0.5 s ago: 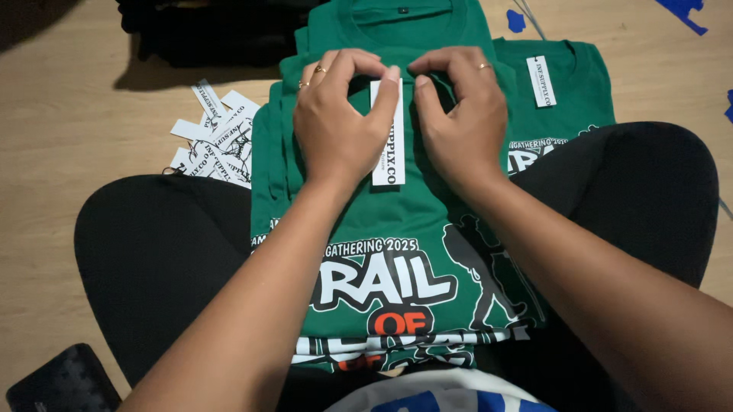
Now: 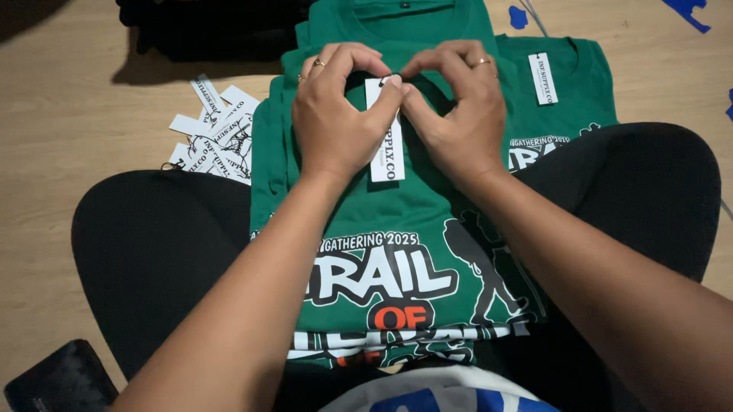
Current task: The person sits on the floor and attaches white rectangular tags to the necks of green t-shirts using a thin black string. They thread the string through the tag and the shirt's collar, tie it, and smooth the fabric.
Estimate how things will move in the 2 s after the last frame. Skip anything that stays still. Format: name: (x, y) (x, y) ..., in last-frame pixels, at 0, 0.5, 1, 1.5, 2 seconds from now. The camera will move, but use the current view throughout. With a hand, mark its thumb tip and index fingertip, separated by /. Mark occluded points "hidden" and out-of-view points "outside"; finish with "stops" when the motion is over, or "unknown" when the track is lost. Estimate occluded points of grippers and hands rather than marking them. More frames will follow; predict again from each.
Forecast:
white rectangular tag with black string: (385, 129) (384, 133) (377, 129) (379, 129) (369, 141)
left hand: (393, 82)/(381, 79) (385, 84)/(377, 84) (382, 68)/(377, 75) (368, 64)/(363, 79) (376, 71)/(365, 90)
right hand: (406, 86)/(406, 78) (416, 83)/(414, 86) (399, 89)/(390, 67) (396, 88)/(399, 87) (393, 85)/(395, 85)

